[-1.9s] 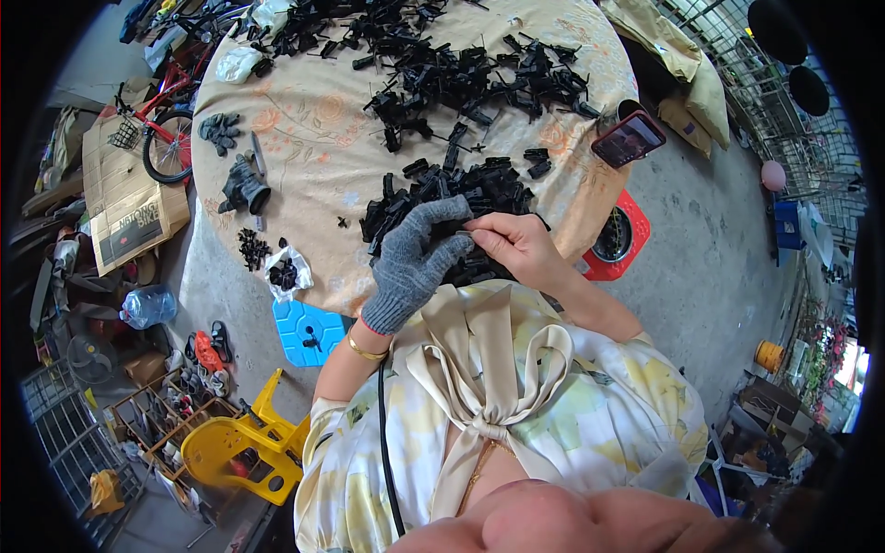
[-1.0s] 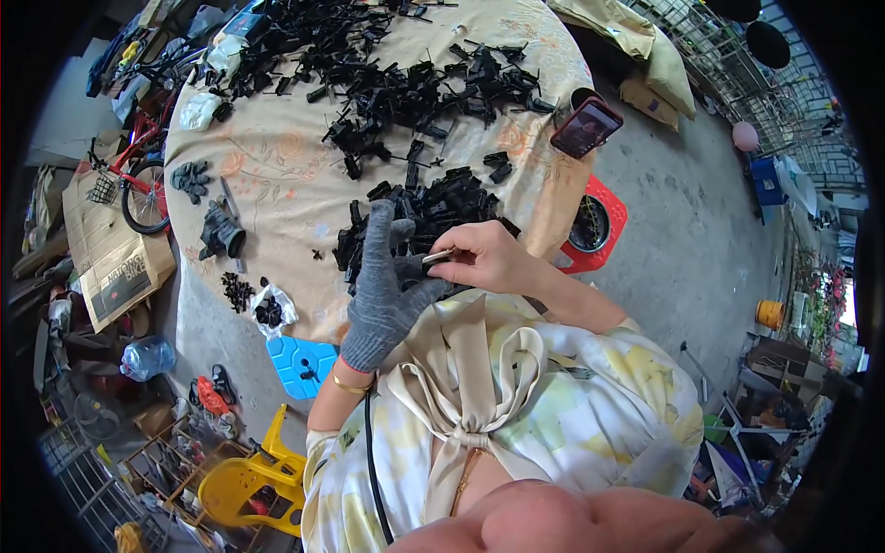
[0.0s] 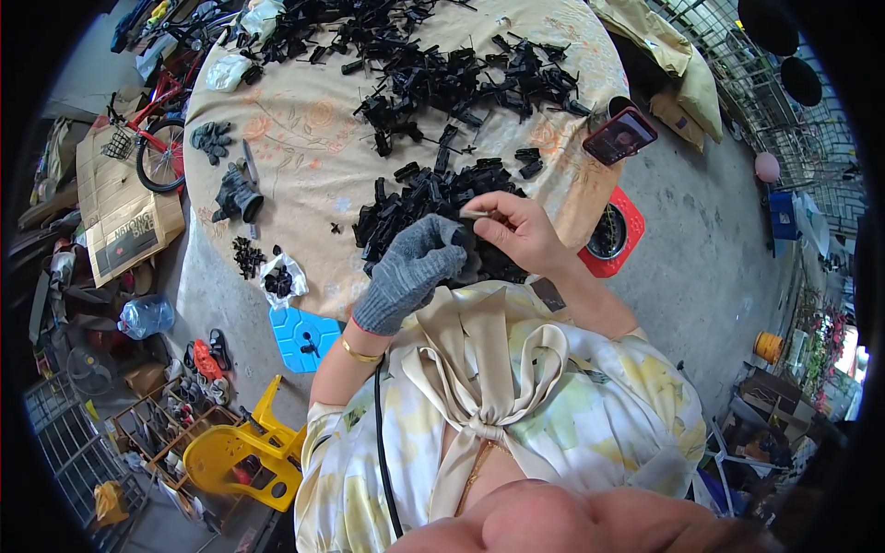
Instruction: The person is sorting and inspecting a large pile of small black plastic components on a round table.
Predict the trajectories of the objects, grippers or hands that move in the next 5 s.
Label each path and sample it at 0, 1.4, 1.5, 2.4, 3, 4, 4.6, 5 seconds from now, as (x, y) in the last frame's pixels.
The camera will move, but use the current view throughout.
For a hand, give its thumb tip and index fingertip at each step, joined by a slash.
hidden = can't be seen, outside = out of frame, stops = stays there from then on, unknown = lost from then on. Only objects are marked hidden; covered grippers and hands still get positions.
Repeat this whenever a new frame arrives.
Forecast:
small metal trimming tool: (474, 214) (460, 144) (458, 138) (457, 217) (447, 240) (456, 226) (440, 232) (451, 217)
black plastic component: (448, 135) (449, 135) (449, 133) (435, 221) (426, 224) (412, 223) (415, 240) (436, 228)
left hand: (461, 259)/(462, 245) (425, 224)/(425, 206) (423, 227)/(425, 215) (418, 228)/(420, 210) (405, 223)/(406, 210) (425, 240)/(413, 196) (437, 247)/(427, 220) (440, 248)/(424, 201)
right hand: (470, 237)/(463, 229) (466, 148)/(461, 139) (456, 149)/(457, 138) (451, 226)/(458, 220) (444, 246)/(445, 236) (463, 233)/(455, 224) (442, 241)/(433, 240) (440, 249)/(446, 223)

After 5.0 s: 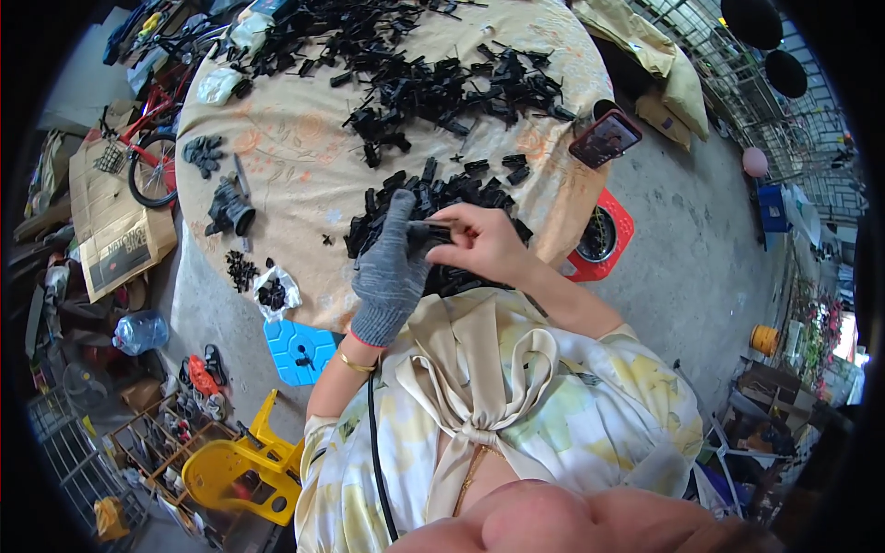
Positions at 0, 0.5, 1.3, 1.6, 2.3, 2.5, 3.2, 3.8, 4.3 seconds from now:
small metal trimming tool: (440, 224) (460, 224) (433, 241) (429, 234) (444, 147) (414, 183) (414, 215) (432, 220) (433, 221)
black plastic component: (426, 235) (444, 244) (414, 245) (416, 238) hidden hidden hidden hidden hidden
black plastic component: hidden hidden hidden hidden (433, 145) (404, 188) (399, 218) (408, 224) (425, 240)
left hand: (431, 255)/(414, 209) (434, 272)/(443, 240) (430, 253)/(419, 229) (424, 247)/(416, 228) (406, 233)/(372, 192) (421, 213)/(388, 166) (409, 226)/(399, 201) (409, 235)/(393, 204) (430, 256)/(430, 212)
right hand: (431, 256)/(435, 230) (453, 241)/(444, 227) (440, 247)/(436, 244) (432, 238)/(428, 239) (447, 161)/(455, 154) (412, 200)/(414, 195) (424, 215)/(420, 216) (428, 227)/(424, 223) (427, 242)/(429, 230)

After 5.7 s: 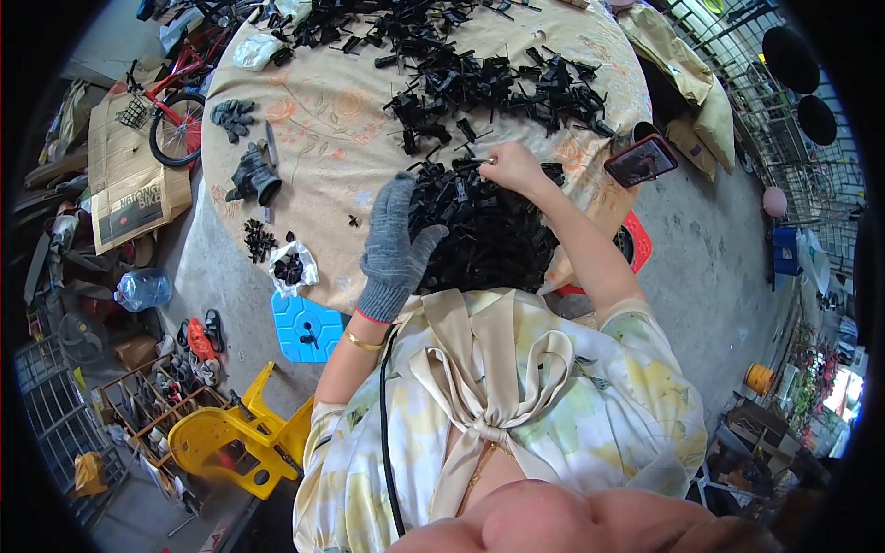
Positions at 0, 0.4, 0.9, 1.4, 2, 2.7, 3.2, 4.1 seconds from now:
small metal trimming tool: (484, 162) (455, 207) (446, 224) (454, 221) (491, 221) (459, 234) (454, 228) (444, 201)
black plastic component: (473, 169) (438, 212) (431, 224) (438, 222) (474, 243) (441, 236) (441, 232) hidden
black plastic component: (466, 130) (466, 130) (466, 130) (466, 130) (466, 130) (466, 130) (466, 130) (424, 207)
left hand: (437, 230)/(407, 183) (463, 233)/(440, 180) (450, 233)/(437, 199) (454, 233)/(440, 195) (454, 278)/(466, 232) (452, 244)/(442, 213) (447, 242)/(440, 219) (442, 222)/(426, 179)
right hand: (487, 172)/(495, 167) (448, 217)/(456, 228) (455, 225)/(451, 222) (459, 221)/(456, 223) (481, 234)/(473, 223) (470, 237)/(466, 235) (458, 228)/(456, 228) (442, 218)/(444, 219)

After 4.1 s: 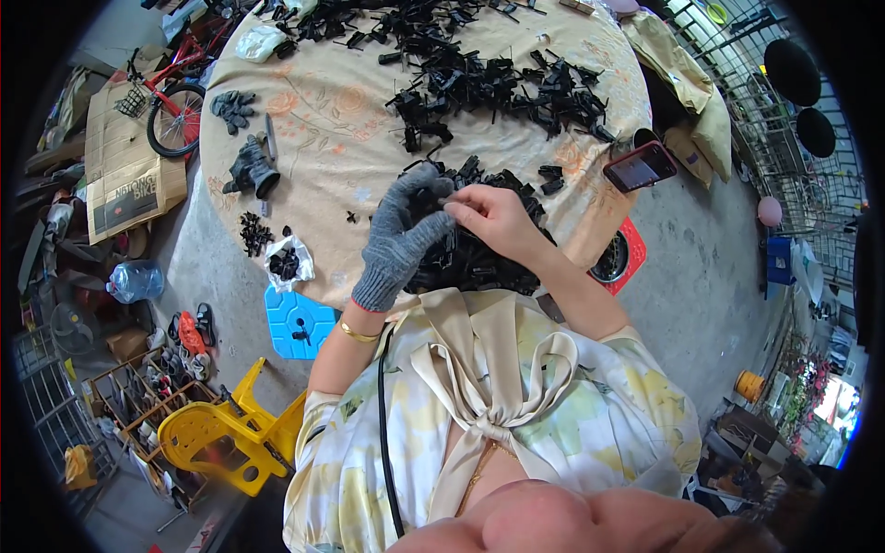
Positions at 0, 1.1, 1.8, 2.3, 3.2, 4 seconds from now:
small metal trimming tool: (447, 200) (457, 221) (472, 226) (452, 238) (435, 157) (455, 225)
black plastic component: (427, 205) (446, 228) (460, 240) (433, 245) hidden hidden
black plastic component: hidden hidden hidden hidden (431, 167) (436, 240)
left hand: (445, 221)/(431, 177) (450, 246)/(438, 194) (458, 258)/(453, 249) (450, 251)/(440, 222) (390, 219)/(372, 192) (437, 269)/(443, 225)
right hand: (445, 217)/(446, 218) (454, 233)/(461, 222) (473, 239)/(462, 228) (461, 240)/(459, 238) (436, 172)/(448, 158) (462, 237)/(457, 230)

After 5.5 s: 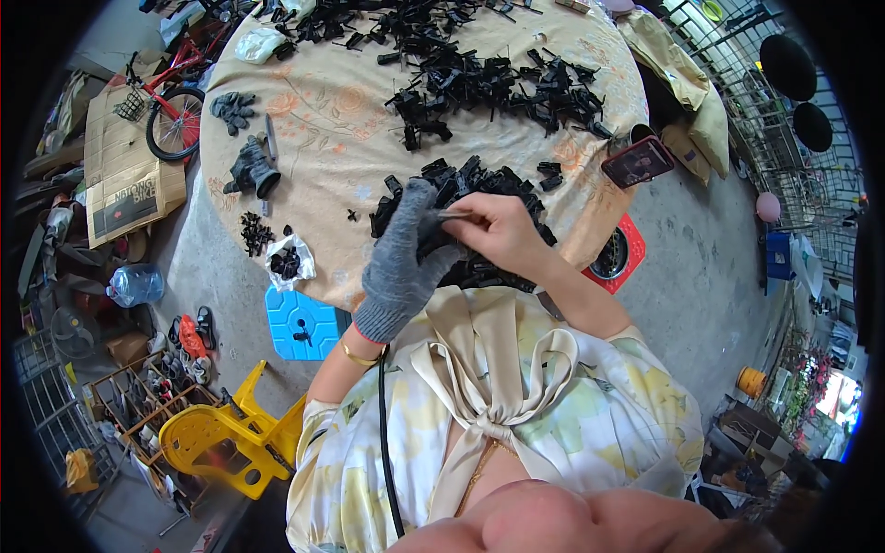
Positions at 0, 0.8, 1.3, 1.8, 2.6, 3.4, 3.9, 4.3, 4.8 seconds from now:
small metal trimming tool: (455, 214) (449, 229) (436, 226) (431, 130) (452, 208) (444, 233) (448, 217) (482, 201) (457, 216)
black plastic component: hidden hidden hidden (424, 131) (434, 212) (428, 229) (428, 222) (462, 222) (452, 232)
left hand: (446, 248)/(417, 190) (443, 238)/(438, 217) (431, 238)/(424, 218) (420, 235)/(420, 213) (437, 232)/(428, 190) (447, 244)/(437, 212) (441, 238)/(425, 196) (445, 256)/(436, 205) (449, 244)/(446, 239)
right hand: (448, 228)/(450, 214) (461, 227)/(459, 227) (439, 228)/(436, 225) (435, 135)/(441, 130) (459, 213)/(445, 202) (454, 236)/(445, 230) (449, 229)/(447, 222) (467, 221)/(466, 210) (465, 225)/(455, 220)

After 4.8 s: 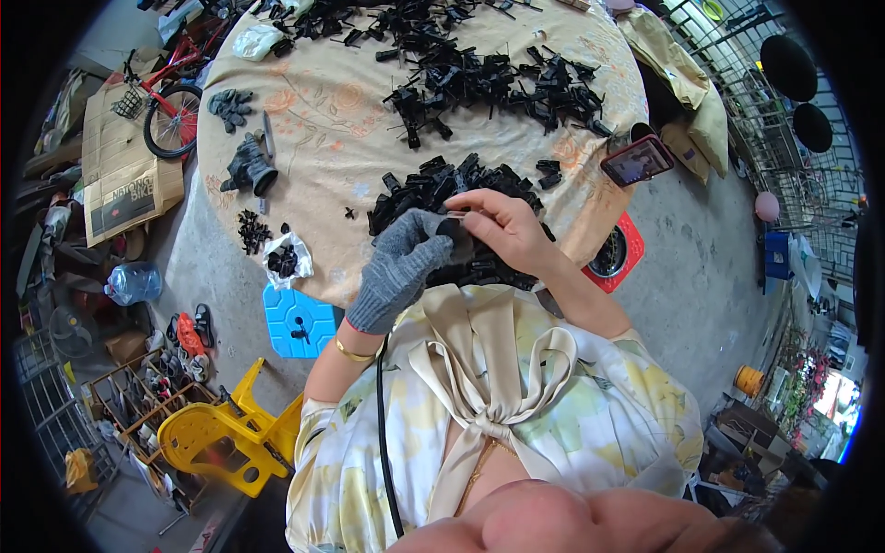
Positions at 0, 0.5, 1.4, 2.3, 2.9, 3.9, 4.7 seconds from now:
small metal trimming tool: (456, 214) (445, 229) (453, 117) (440, 219) (443, 229) (444, 222) (455, 217)
black plastic component: (451, 231) (426, 237) hidden hidden hidden hidden hidden
black plastic component: (442, 129) (442, 129) (451, 120) (415, 218) (423, 227) (441, 231) (449, 234)
left hand: (447, 243)/(445, 238) (441, 240)/(432, 215) (394, 209)/(389, 184) (428, 230)/(421, 200) (442, 243)/(431, 202) (445, 239)/(425, 184) (445, 249)/(433, 240)
right hand: (464, 224)/(454, 218) (450, 231)/(450, 230) (459, 133)/(461, 122) (451, 218)/(442, 215) (453, 234)/(442, 229) (433, 241)/(443, 222) (461, 231)/(452, 224)

